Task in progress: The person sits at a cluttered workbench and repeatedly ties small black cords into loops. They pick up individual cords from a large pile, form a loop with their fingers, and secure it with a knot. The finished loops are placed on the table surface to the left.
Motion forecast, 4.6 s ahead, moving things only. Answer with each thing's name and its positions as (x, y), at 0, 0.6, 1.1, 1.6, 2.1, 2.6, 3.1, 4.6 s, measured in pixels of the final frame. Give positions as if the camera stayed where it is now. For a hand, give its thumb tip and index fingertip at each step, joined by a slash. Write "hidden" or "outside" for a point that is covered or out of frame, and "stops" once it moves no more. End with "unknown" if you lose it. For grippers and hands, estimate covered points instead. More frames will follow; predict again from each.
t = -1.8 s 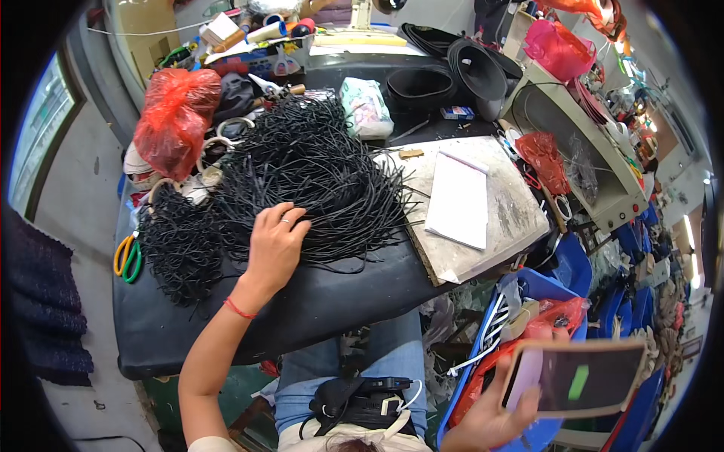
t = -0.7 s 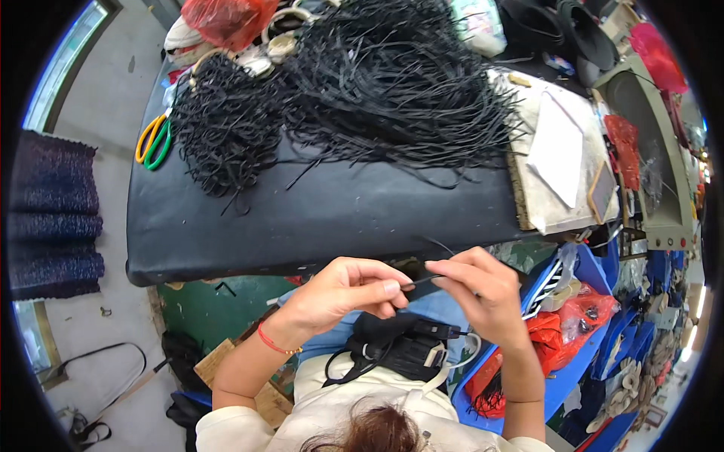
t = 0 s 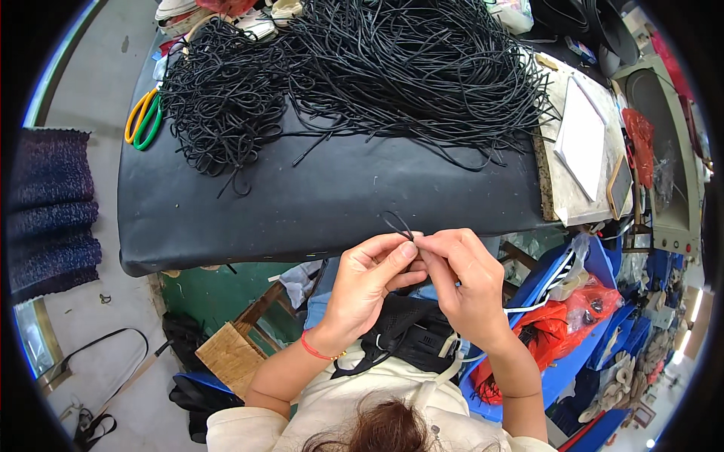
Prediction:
short black cord: (400, 227) (420, 237) (421, 263) (416, 244) (417, 247) (413, 275) (432, 261) (418, 275)
left hand: (408, 247)/(418, 238) (408, 244)/(419, 242) (403, 265)/(404, 257) (399, 255)/(407, 242) (407, 258)/(403, 240) (406, 282)/(403, 246) (423, 271)/(425, 264) (422, 284)/(427, 274)
right hand: (430, 254)/(427, 237) (454, 254)/(454, 240) (454, 288)/(451, 274) (420, 294)/(409, 276) (416, 260)/(426, 257) (428, 249)/(427, 251) (488, 225)/(462, 237) (433, 257)/(435, 267)

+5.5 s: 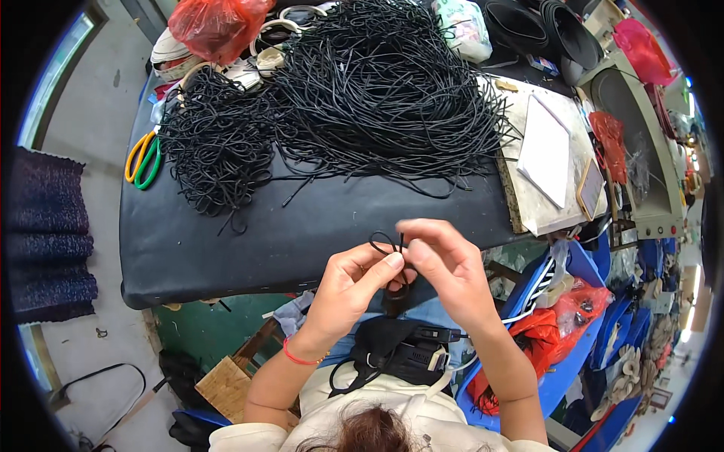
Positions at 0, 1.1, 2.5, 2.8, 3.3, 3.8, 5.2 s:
short black cord: hidden hidden (391, 249) (401, 242) (362, 224) (360, 240) (365, 242)
left hand: (398, 258)/(412, 255) (392, 259)/(400, 251) (362, 259)/(371, 262) (355, 270)/(367, 269) (362, 242)/(372, 233) (354, 242)/(359, 230) (367, 262)/(375, 259)
right hand: (414, 247)/(406, 234) (432, 247)/(413, 254) (414, 249)/(411, 227) (448, 221)/(450, 204) (385, 244)/(376, 229) (379, 255)/(386, 248) (393, 265)/(387, 251)

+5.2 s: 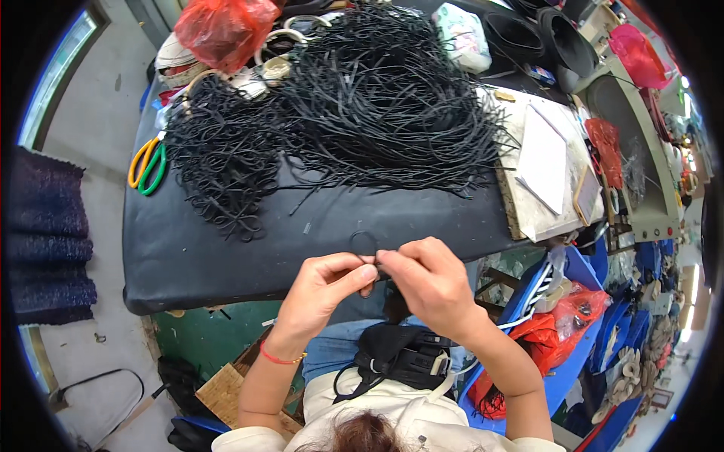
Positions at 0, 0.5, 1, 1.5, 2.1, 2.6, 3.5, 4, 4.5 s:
short black cord: (368, 250) (368, 300) (364, 265) (357, 262) (339, 276) (324, 283) (392, 302) (391, 291) (403, 294)
left hand: (369, 269)/(377, 266) (356, 311)/(364, 298) (354, 278)/(363, 263) (350, 282)/(338, 259) (336, 287)/(321, 263) (324, 292)/(303, 265) (393, 318)/(389, 303) (396, 310)/(388, 293) (398, 305)/(401, 297)
right hand: (395, 272)/(389, 258) (382, 271)/(382, 262) (375, 297)/(361, 286) (347, 285)/(367, 275) (485, 201)/(520, 185) (579, 197)/(607, 213) (394, 284)/(399, 288) (395, 286)/(397, 300) (406, 274)/(410, 290)

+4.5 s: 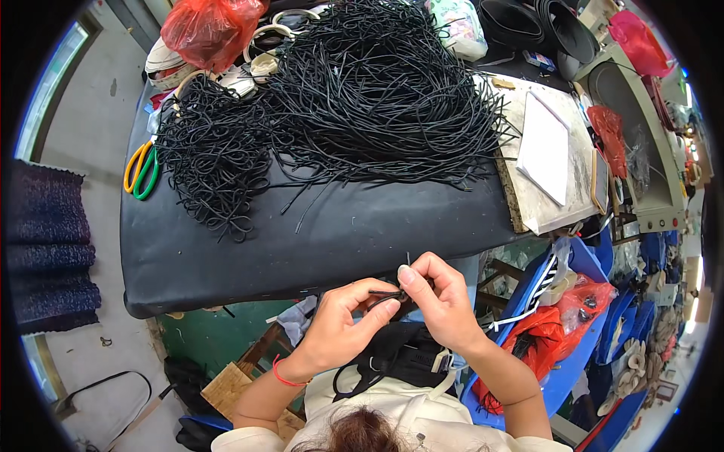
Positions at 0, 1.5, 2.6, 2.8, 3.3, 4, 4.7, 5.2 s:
short black cord: (402, 293) (396, 279) (406, 270) (404, 272) (409, 280) (376, 263) hidden hidden
left hand: (397, 304)/(400, 295) (397, 285)/(414, 287) (390, 277)/(390, 269) (387, 276)/(387, 268) (406, 293)/(407, 284) (367, 268)/(369, 274) (328, 217)/(329, 204) (346, 218)/(357, 184)
right hand: (404, 271)/(409, 288) (415, 264)/(399, 267) (407, 282)/(409, 268) (418, 267)/(409, 267) (422, 256)/(418, 273) (383, 273)/(380, 266) (409, 177)/(406, 172) (396, 199)/(389, 190)

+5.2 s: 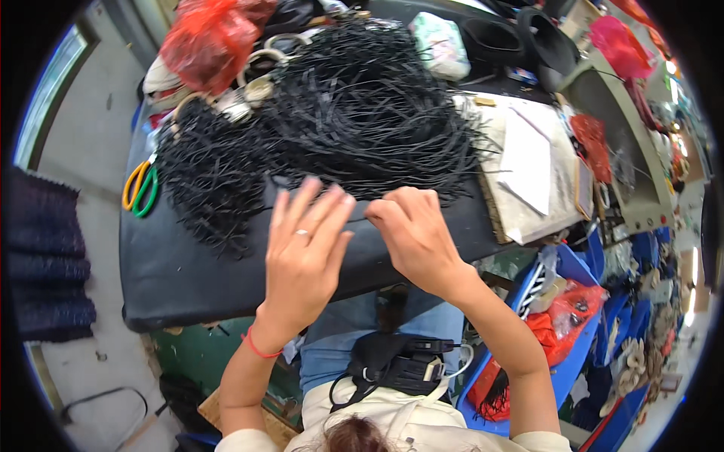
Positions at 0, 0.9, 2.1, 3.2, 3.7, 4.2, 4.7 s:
short black cord: (359, 219) (308, 224) (316, 239) (342, 255) (330, 292) (369, 285) (367, 283)
left hand: (336, 236)/(345, 206) (319, 240)/(329, 232) (323, 256)/(332, 256) (337, 274)/(326, 257) (350, 293)/(331, 255) (370, 296)/(365, 277) (365, 297)/(366, 291)
right hand: (382, 218)/(375, 209) (359, 219)/(347, 203) (370, 265)/(361, 249) (341, 271)/(353, 267) (356, 277)/(360, 276) (366, 254)/(369, 261) (368, 271)/(374, 284)

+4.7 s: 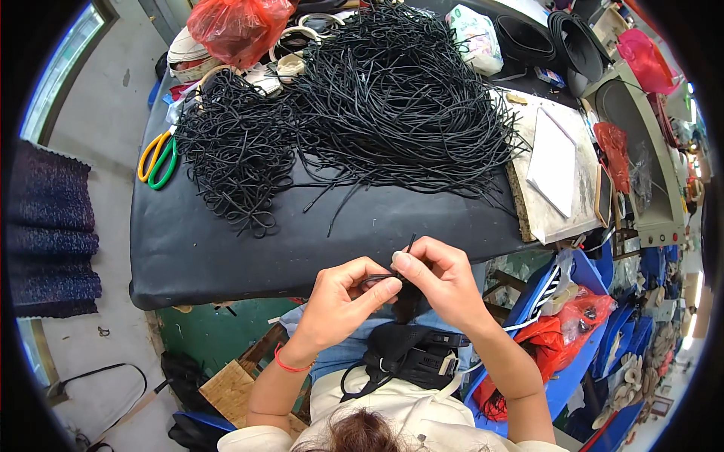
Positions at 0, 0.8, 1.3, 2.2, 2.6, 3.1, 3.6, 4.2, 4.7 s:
short black cord: (397, 271) (375, 266) (374, 261) (402, 277) (400, 256) (401, 258) (403, 261) hidden hidden
left hand: (394, 285)/(395, 279) (378, 271)/(382, 274) (367, 255)/(371, 247) (396, 273)/(411, 275) (385, 259)/(393, 251) (412, 278)/(409, 279) (383, 257)/(393, 255) (281, 187)/(259, 169) (363, 257)/(368, 244)
right hand: (400, 258)/(403, 272) (395, 273)/(389, 269) (388, 280)/(376, 262) (408, 235)/(397, 256) (427, 256)/(413, 255) (414, 254)/(421, 257) (438, 238)/(409, 252) (423, 190)/(420, 185) (408, 244)/(404, 236)

